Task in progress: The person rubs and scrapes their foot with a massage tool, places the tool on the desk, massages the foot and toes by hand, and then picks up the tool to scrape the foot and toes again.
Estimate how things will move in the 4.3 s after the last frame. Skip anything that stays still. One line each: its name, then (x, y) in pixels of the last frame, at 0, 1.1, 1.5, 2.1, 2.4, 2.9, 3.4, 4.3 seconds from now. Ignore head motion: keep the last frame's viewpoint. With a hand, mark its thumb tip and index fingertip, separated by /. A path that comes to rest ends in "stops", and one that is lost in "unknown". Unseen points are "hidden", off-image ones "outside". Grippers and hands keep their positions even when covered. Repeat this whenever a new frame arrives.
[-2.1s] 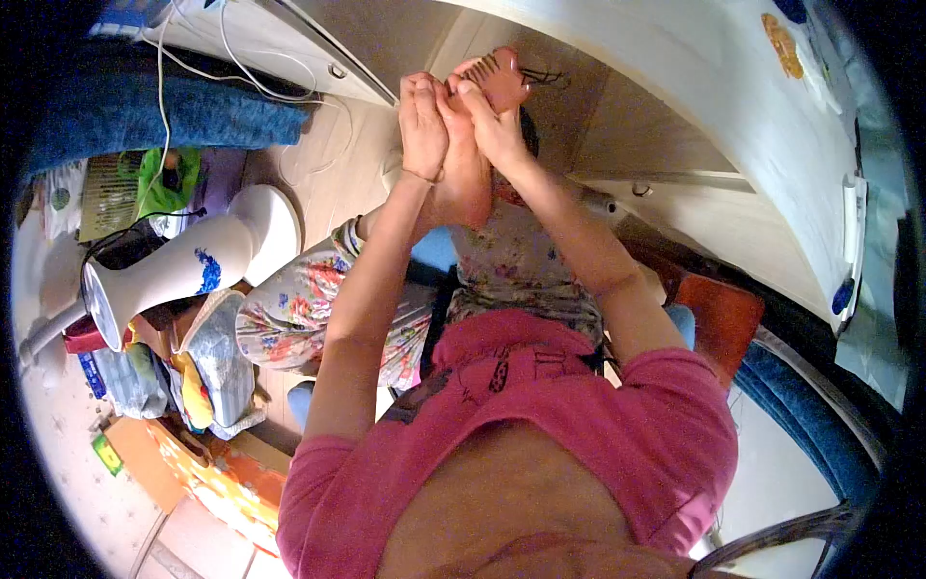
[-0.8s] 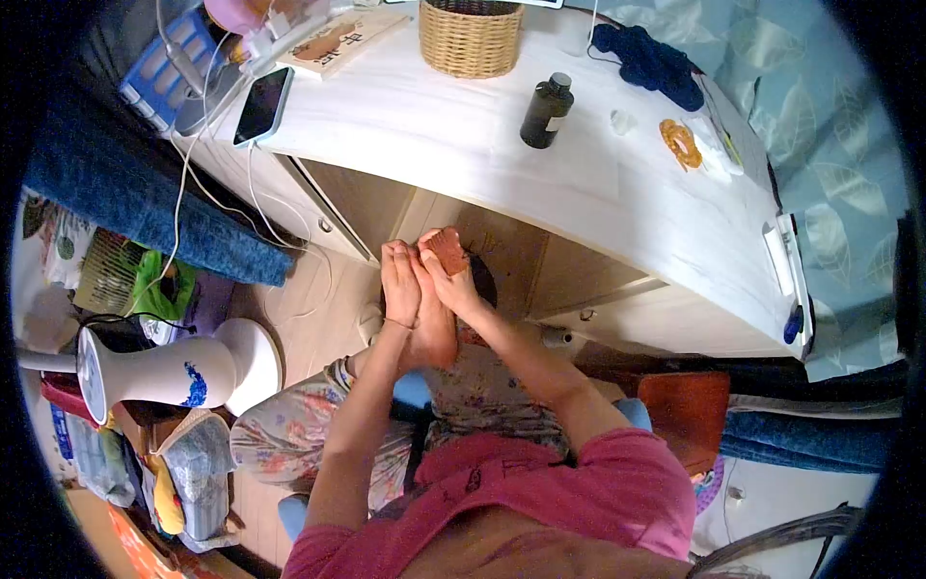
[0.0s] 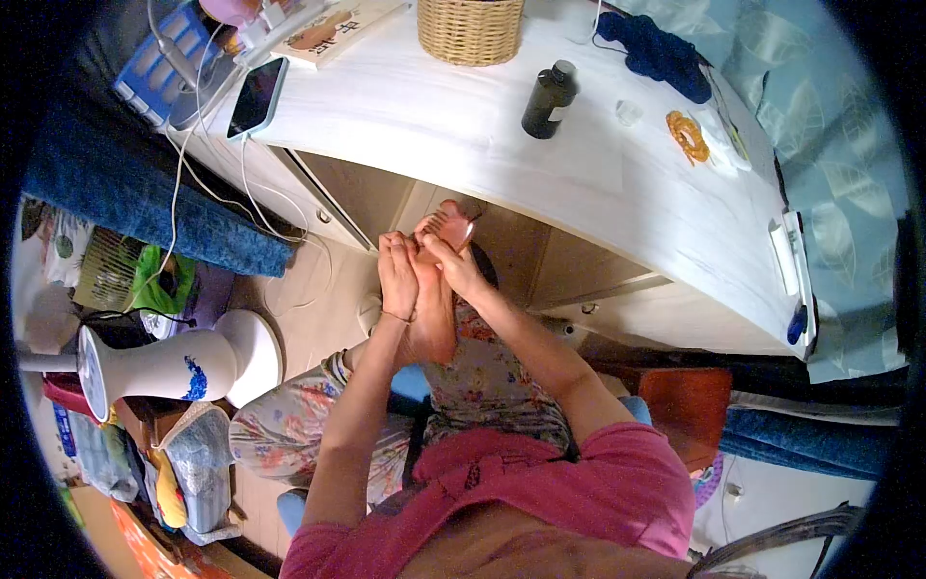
reddish-brown massage scraper with black cord: (449, 232) (452, 239) (599, 144) (590, 133) stops
left hand: (396, 238)/(407, 243) (400, 236)/(409, 241) (404, 236)/(413, 241) (410, 236)/(418, 238) (444, 265)/(430, 253) (448, 291)/(435, 270) (455, 306)/(453, 289) (463, 314)/(464, 292)
right hand: (426, 239)/(422, 234) (433, 241)/(428, 234) (593, 125)/(575, 117) (600, 131)/(603, 150) (576, 238)/(574, 224) (450, 285)/(436, 272) (426, 310)/(448, 298) (435, 267)/(472, 277)

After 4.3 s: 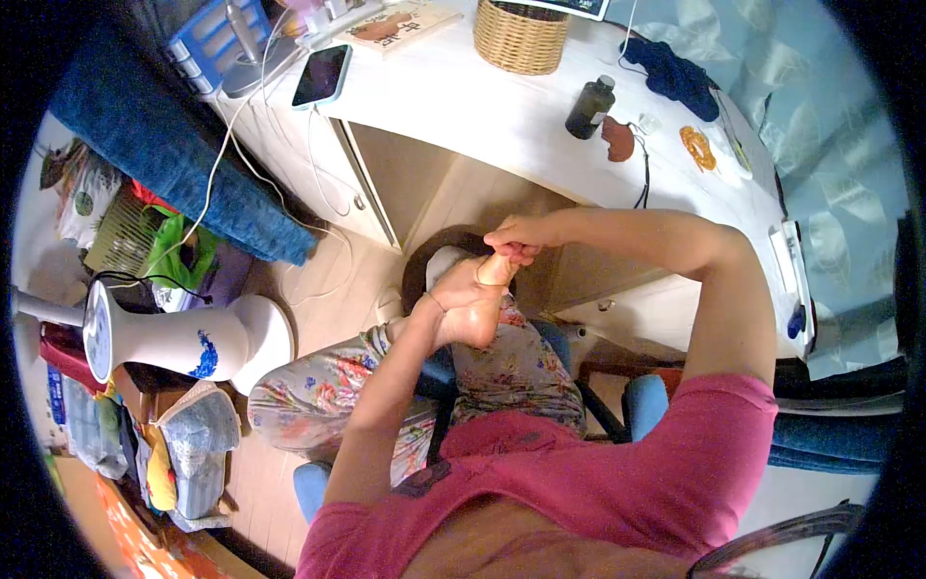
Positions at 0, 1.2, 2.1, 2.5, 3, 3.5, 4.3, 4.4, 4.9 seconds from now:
left hand: (506, 288)/(505, 271) (500, 282)/(500, 267) (491, 284)/(491, 266) (493, 283)/(493, 266) (496, 283)/(498, 265) (495, 281)/(494, 264) stops
right hand: (486, 241)/(518, 252) (484, 239)/(509, 254) (477, 277)/(497, 270) (482, 276)/(503, 262) (485, 268)/(507, 266) (484, 231)/(507, 254) (488, 280)/(500, 265) (479, 270)/(495, 263) (486, 275)/(500, 259)

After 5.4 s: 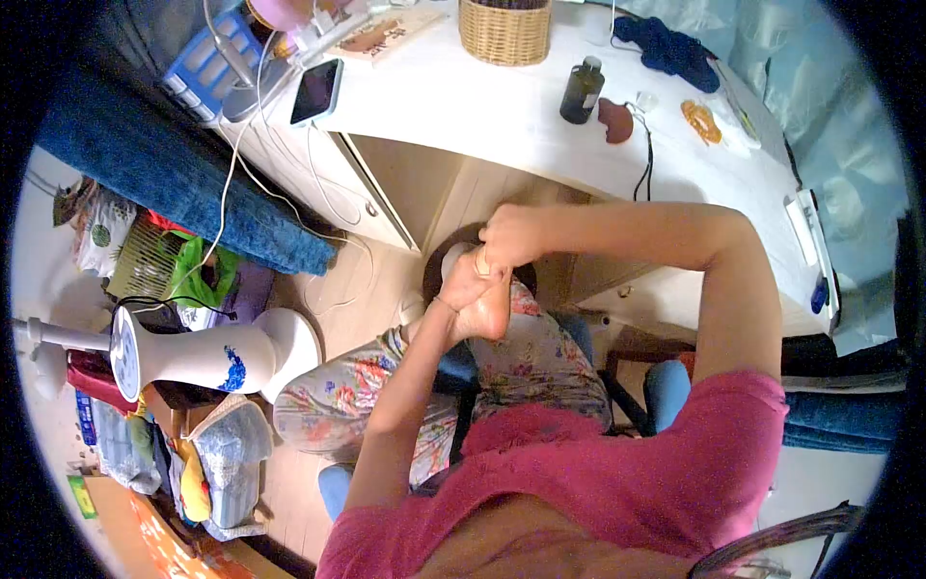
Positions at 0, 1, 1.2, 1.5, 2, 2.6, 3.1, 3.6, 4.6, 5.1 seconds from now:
right hand: (499, 270)/(507, 253) (496, 252)/(510, 254) (496, 273)/(507, 257) (484, 229)/(508, 247) (477, 233)/(499, 251) (487, 241)/(515, 250) (484, 263)/(505, 255) (483, 272)/(510, 252) (503, 261)/(528, 262) (485, 240)/(514, 257)

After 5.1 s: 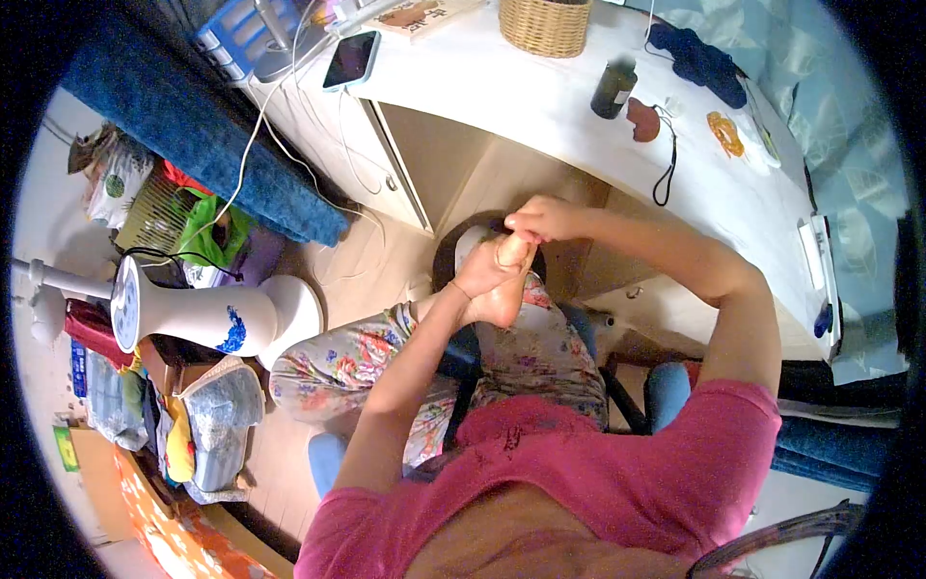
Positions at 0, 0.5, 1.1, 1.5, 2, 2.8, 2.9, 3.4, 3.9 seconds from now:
left hand: (518, 266)/(519, 247) (509, 258)/(509, 236) (518, 204)/(527, 206) (521, 238)/(526, 219) (521, 211)/(523, 212) (509, 209)/(514, 208) (508, 208)/(511, 206) (522, 203)/(525, 211) (500, 200)/(504, 205)
right hand: (508, 221)/(534, 241) (498, 214)/(505, 227) (518, 249)/(527, 233) (508, 253)/(521, 251) (502, 243)/(518, 239) (506, 255)/(520, 250) (506, 249)/(521, 234) (506, 256)/(518, 249) (493, 251)/(509, 256)

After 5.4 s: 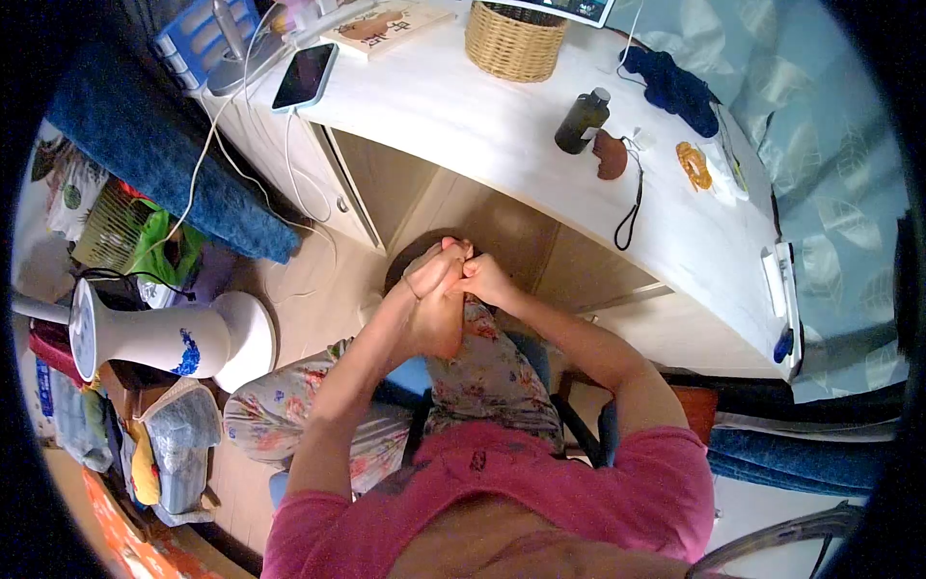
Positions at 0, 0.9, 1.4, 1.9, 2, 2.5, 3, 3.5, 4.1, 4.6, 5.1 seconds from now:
left hand: (461, 253)/(467, 256) (456, 245)/(463, 250) (467, 239)/(472, 248) (444, 249)/(448, 245) (440, 250)/(445, 248) (447, 250)/(449, 256) (458, 254)/(463, 258) (445, 251)/(446, 252) (444, 249)/(446, 249) (448, 248)/(449, 249) (462, 253)/(460, 255)
right hand: (452, 287)/(474, 285) (456, 294)/(474, 280) (454, 298)/(472, 296) (449, 283)/(467, 267) (445, 283)/(468, 274) (447, 277)/(459, 267) (464, 294)/(483, 268) (447, 277)/(455, 280) (447, 278)/(460, 279) (449, 278)/(460, 267) (469, 294)/(486, 286)

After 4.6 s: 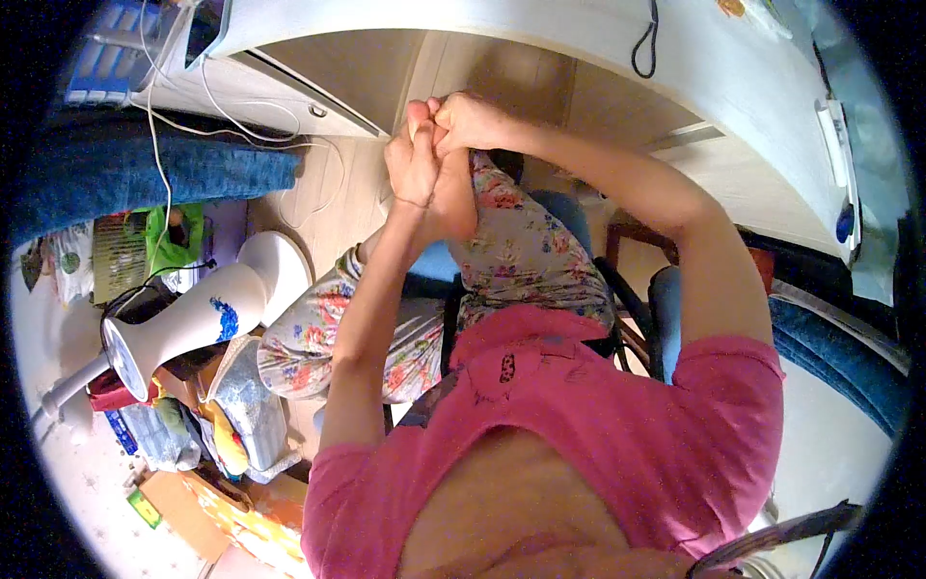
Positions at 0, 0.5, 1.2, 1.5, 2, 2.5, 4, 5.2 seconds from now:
right hand: (434, 150)/(448, 133) (463, 163)/(484, 147) (452, 165)/(472, 149) (436, 160)/(457, 149) (452, 170)/(466, 141) (452, 170)/(480, 151) (450, 168)/(472, 156) (440, 155)/(460, 149)

